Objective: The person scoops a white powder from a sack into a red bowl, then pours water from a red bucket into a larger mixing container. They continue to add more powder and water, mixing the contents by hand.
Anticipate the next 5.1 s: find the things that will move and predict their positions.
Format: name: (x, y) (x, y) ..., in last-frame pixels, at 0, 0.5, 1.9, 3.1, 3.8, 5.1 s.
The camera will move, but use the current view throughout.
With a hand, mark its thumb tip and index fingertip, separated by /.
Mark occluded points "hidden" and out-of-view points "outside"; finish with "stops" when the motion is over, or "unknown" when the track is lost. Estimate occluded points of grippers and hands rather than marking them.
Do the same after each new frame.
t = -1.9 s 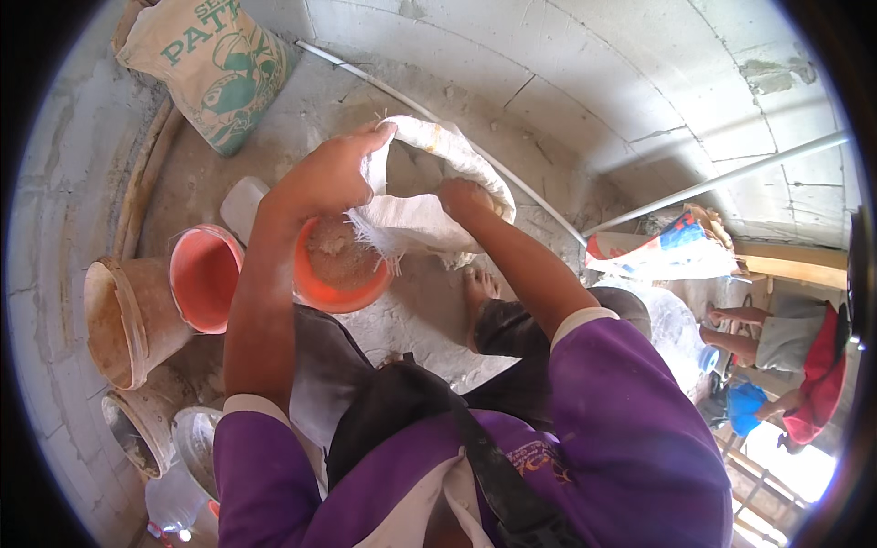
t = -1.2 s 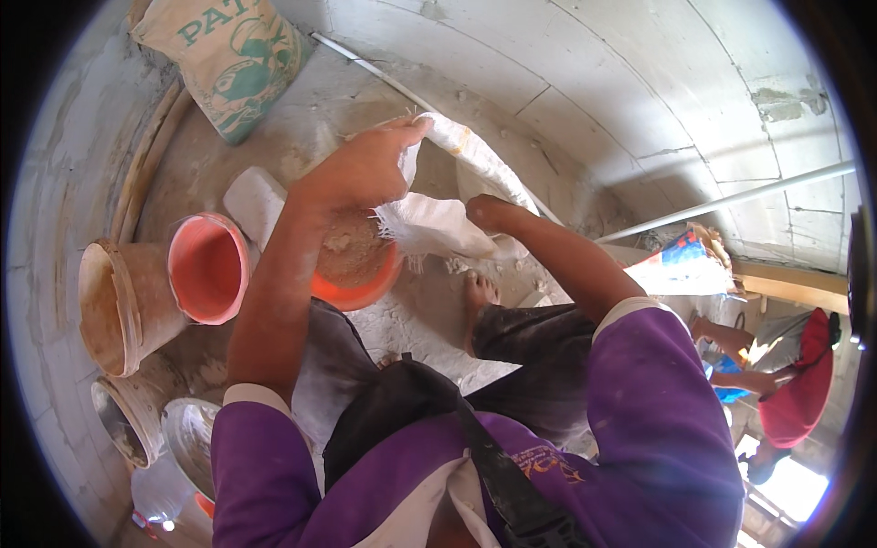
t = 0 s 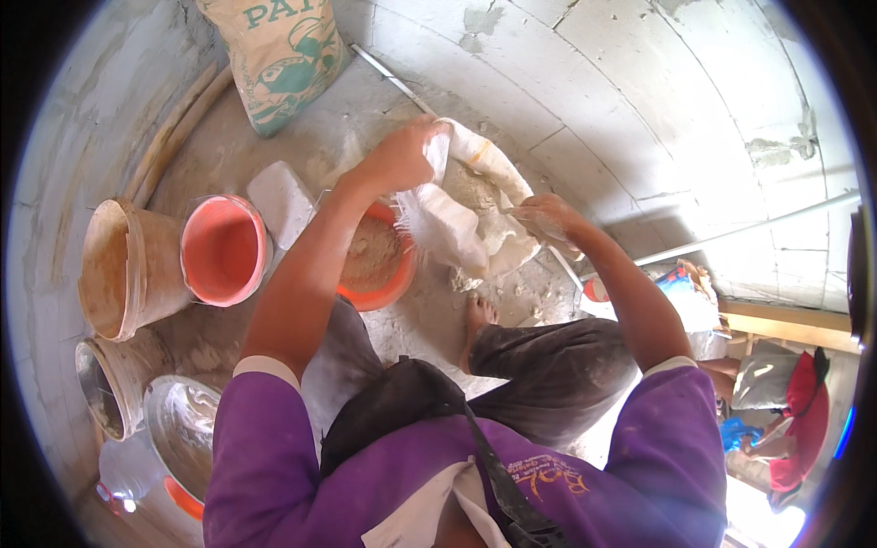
metal trowel with wooden handle: (496, 205) (514, 205) (507, 257) hidden hidden (508, 218)
left hand: (419, 166)/(444, 126) (420, 156)/(426, 129) (408, 164)/(435, 139) (407, 178)/(440, 139) (420, 184)/(458, 149) (423, 161)/(449, 113)
right hand: (514, 213)/(522, 225) (556, 214)/(558, 228) (569, 303)/(566, 285) (455, 214)/(456, 210) (440, 241)/(436, 237) (527, 229)/(530, 239)

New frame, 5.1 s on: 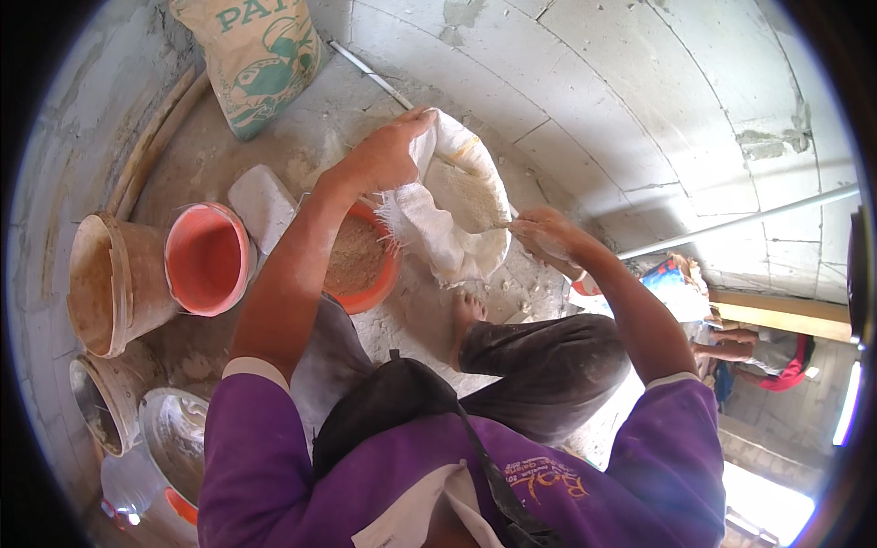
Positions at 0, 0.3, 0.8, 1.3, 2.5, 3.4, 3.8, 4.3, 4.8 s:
white woven sack: (447, 203) (441, 200) (418, 188) (423, 192) (442, 223) (450, 209) (464, 191) (466, 195) (471, 201)
metal trowel with wooden handle: (493, 216) (507, 210) (406, 258) (362, 239) (483, 214) hidden hidden hidden hidden
left hand: (404, 161)/(430, 110) (401, 153)/(415, 107) (373, 145)/(381, 100) (382, 143)/(390, 102) (407, 184)/(431, 138) (403, 187)/(432, 130) (410, 196)/(442, 146) (431, 197)/(461, 146) (427, 199)/(459, 151)
right hand: (513, 227)/(517, 236) (555, 240)/(555, 233) (454, 264)/(468, 272) (396, 272)/(390, 259) (515, 252)/(526, 255) (447, 226)/(452, 215) (525, 197)/(528, 190) (473, 209)/(473, 209) (492, 215)/(493, 214)

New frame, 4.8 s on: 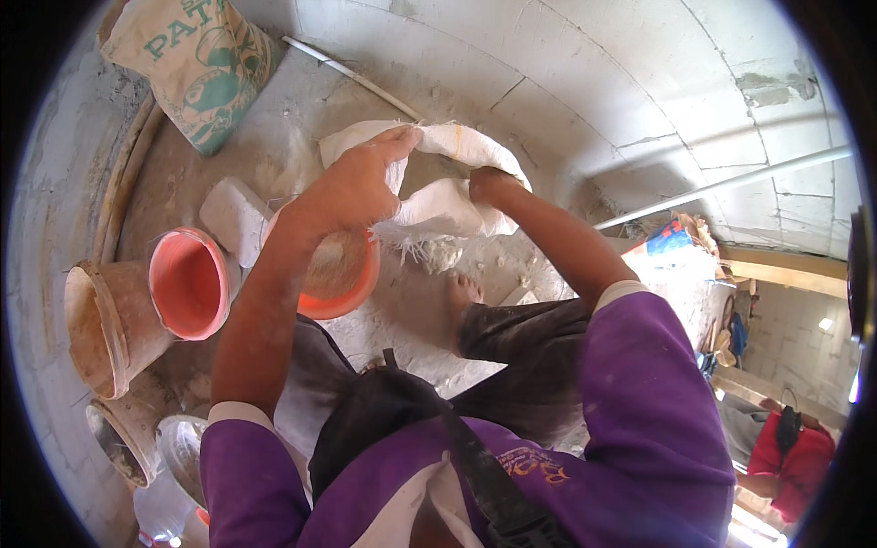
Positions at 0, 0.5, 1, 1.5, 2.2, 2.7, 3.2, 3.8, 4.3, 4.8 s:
white woven sack: (436, 185) (434, 193) (422, 194) (417, 192) (398, 186) (391, 173) (398, 177) (418, 187) stops
metal trowel with wooden handle: hidden hidden hidden (450, 185) (447, 167) (351, 249) (333, 239) (468, 194) hidden hidden
left hand: (387, 191)/(416, 131) (385, 201)/(417, 139) (371, 193)/(395, 129) (370, 174)/(378, 112) (338, 150)/(341, 118) (337, 147)/(346, 119) (343, 152)/(358, 118) (356, 175)/(381, 128) (360, 184)/(374, 136) (352, 182)/(371, 131)
right hand: (474, 191)/(476, 189) (450, 207)/(459, 207) (425, 230)/(424, 221) (455, 188)/(461, 198) (502, 189)/(507, 192) (392, 259)/(400, 256) (384, 261)/(367, 241) (514, 227)/(522, 227) (428, 194)/(431, 190) (421, 193)/(421, 193)

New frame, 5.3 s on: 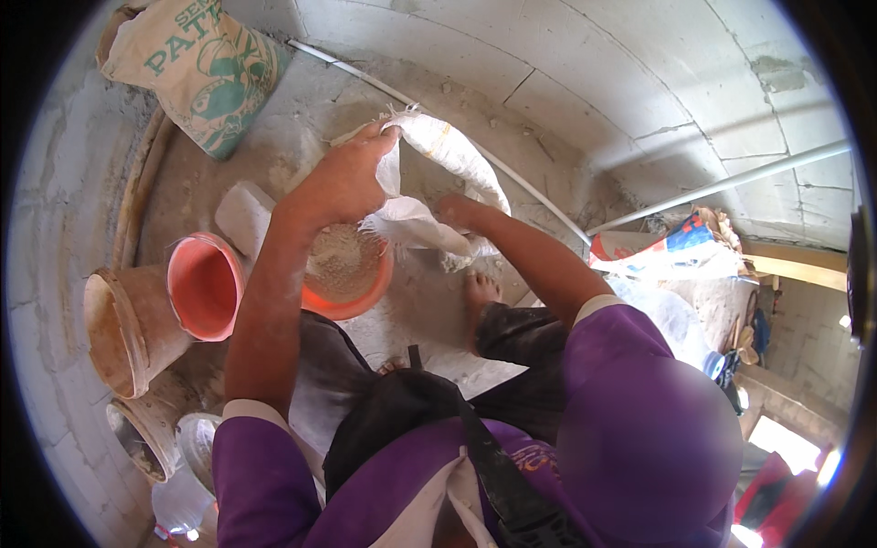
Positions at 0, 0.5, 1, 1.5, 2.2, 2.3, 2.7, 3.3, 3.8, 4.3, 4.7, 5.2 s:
white woven sack: (432, 189) (427, 186) (426, 187) (418, 185) (407, 179) (405, 179) (408, 175) (421, 191) (426, 182) (419, 189) (429, 185) (422, 191)
metal trowel with wooden handle: hidden hidden (468, 185) (470, 171) (350, 240) (345, 235) (401, 254) (429, 176) hidden hidden hidden (456, 185)
left hand: (376, 181)/(393, 127) (382, 177)/(391, 125) (372, 162)/(386, 112) (366, 146)/(374, 115) (353, 147)/(358, 124) (354, 150)/(360, 127) (350, 156)/(356, 122) (362, 198)/(383, 150) (371, 180)/(379, 127) (376, 186)/(382, 129) (383, 178)/(388, 122) (362, 169)/(369, 116)
right hand: (433, 220)/(435, 216) (439, 213)/(438, 208) (485, 187)/(492, 197) (531, 185)/(532, 193) (396, 261)/(389, 245) (398, 261)/(385, 244) (468, 283)/(466, 263) (449, 189)/(456, 188) (446, 187)/(451, 183) (429, 216)/(428, 214) (443, 192)/(447, 193) (476, 187)/(485, 198)

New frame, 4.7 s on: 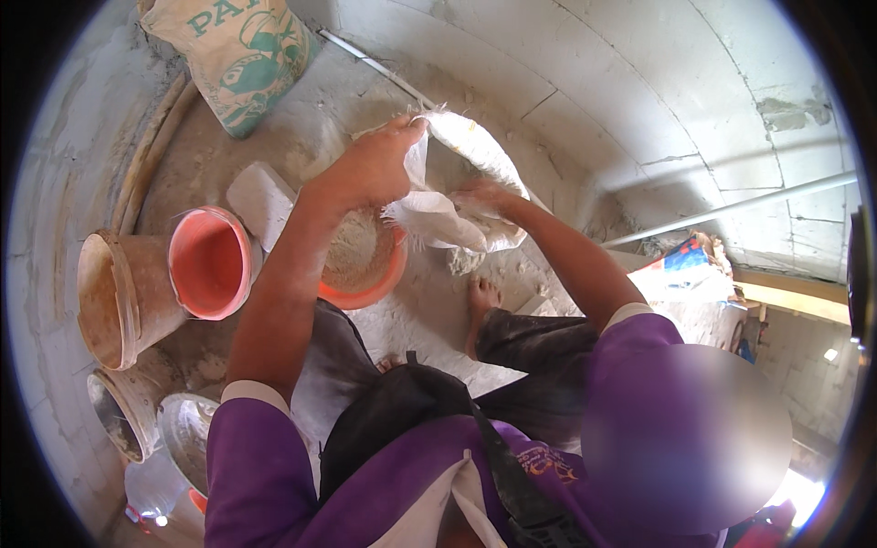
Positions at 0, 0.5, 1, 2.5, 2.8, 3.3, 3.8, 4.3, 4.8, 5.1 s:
white woven sack: (452, 185) (442, 189) (446, 183) (421, 189) (442, 185) (445, 185) (441, 188) (439, 187) (443, 192) (448, 187)
metal trowel with wooden handle: hidden (470, 190) (490, 177) (515, 220) (459, 173) hidden hidden hidden hidden hidden
left hand: (410, 172)/(419, 120) (388, 163)/(399, 113) (391, 155)/(398, 110) (363, 168)/(391, 129) (395, 181)/(418, 126) (407, 184)/(422, 129) (402, 184)/(425, 127) (403, 184)/(424, 128) (407, 179)/(428, 128) (409, 175)/(429, 117)
right hand: (453, 197)/(456, 198) (489, 193)/(495, 205) (536, 194)/(533, 190) (576, 253)/(581, 257) (489, 210)/(491, 209) (478, 200)/(480, 197) (462, 208)/(466, 210) (453, 198)/(452, 199) (434, 216)/(432, 214) (455, 211)/(452, 207)

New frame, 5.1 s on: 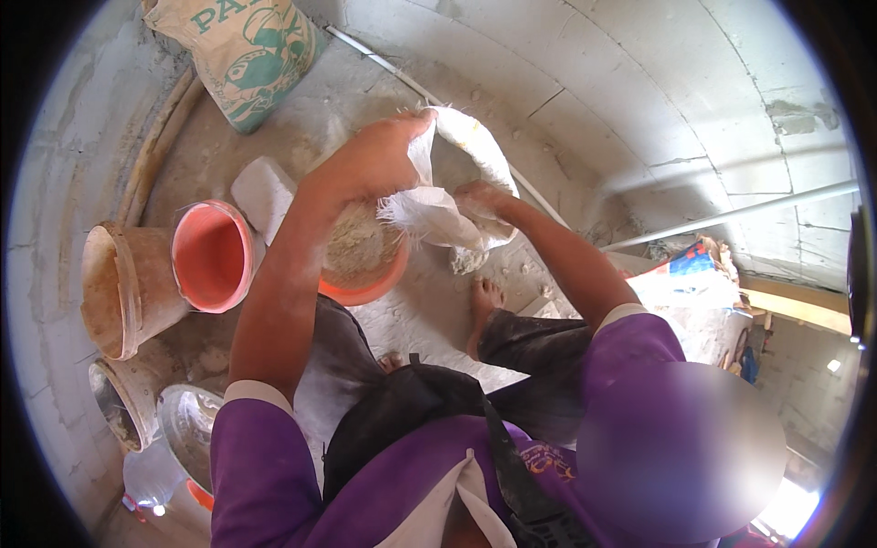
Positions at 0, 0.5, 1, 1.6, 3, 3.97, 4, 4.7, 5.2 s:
white woven sack: (449, 184) (445, 180) (438, 180) (431, 160) (451, 175) (438, 178) stops
metal trowel with wooden handle: hidden (474, 179) (483, 172) (373, 239) (482, 188) (455, 179) (453, 181) (477, 206) (477, 206)
orange-red bucket of powder: (362, 251) (362, 251) (362, 251) (362, 251) (362, 251) (343, 241) (343, 242) (341, 250) (309, 400)
left hand: (408, 170)/(429, 111) (401, 156)/(415, 101) (388, 143)/(396, 97) (377, 139)/(385, 93) (414, 142)/(445, 116) (329, 245)/(324, 249) (332, 254)/(326, 259) (362, 274)/(351, 284) (286, 430)/(281, 445)
right hand: (457, 207)/(454, 204) (495, 188)/(500, 199) (534, 194)/(536, 197) (420, 245)/(428, 241) (537, 224)/(537, 214) (480, 204)/(471, 187) (476, 204)/(467, 186) (563, 344)/(560, 311) (530, 473)/(526, 453)

